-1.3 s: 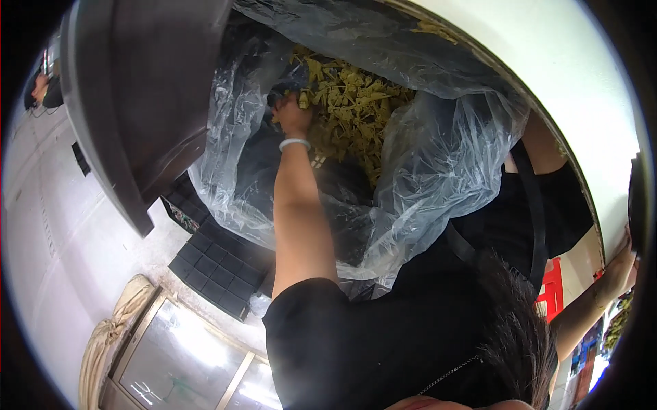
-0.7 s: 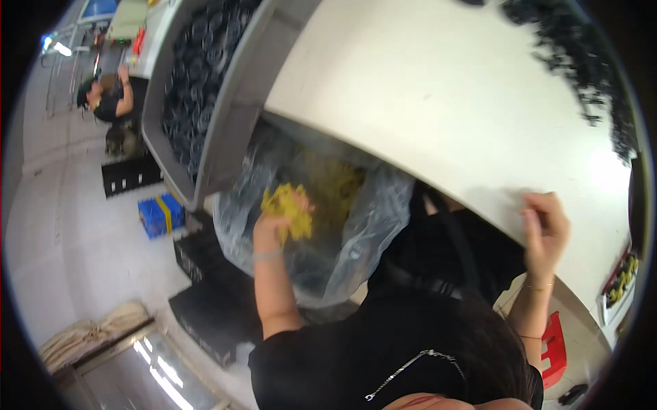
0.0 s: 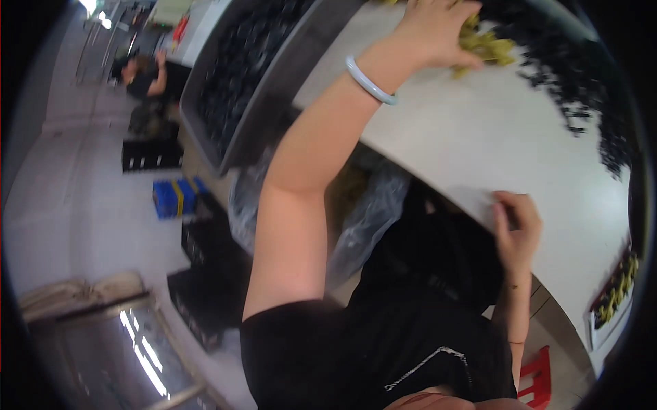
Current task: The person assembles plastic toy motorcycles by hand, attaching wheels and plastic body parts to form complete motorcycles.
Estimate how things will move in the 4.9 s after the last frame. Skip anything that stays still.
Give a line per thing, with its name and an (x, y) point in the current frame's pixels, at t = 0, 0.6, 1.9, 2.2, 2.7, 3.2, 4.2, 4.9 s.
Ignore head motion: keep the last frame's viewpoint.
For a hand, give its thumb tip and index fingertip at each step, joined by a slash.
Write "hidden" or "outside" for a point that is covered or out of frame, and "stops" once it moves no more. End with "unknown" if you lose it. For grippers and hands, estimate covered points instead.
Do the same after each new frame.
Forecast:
first bunch of yellow plastic body parts: (480, 46) (477, 91) (477, 91) (477, 91) (477, 91) hidden hidden hidden
second bunch of yellow plastic body parts: hidden hidden (383, 177) (518, 101) (531, 90) (541, 101) (562, 111) (522, 101)
yellow plastic motorcycle body: hidden hidden hidden hidden hidden hidden (547, 225) (594, 209)
left hand: (468, 64)/(469, 17) (323, 199)/(319, 195) (369, 210)/(382, 168) (503, 124)/(521, 81) (477, 130)/(482, 65) (528, 120)/(542, 91) (541, 98)/(552, 92) (511, 129)/(499, 108)
right hand: (498, 208)/(498, 199) (518, 214)/(516, 203) (487, 208)/(488, 202) (486, 210)/(488, 207) (478, 211)/(479, 210) (517, 220)/(527, 210) (563, 241)/(573, 244) (603, 239)/(608, 242)

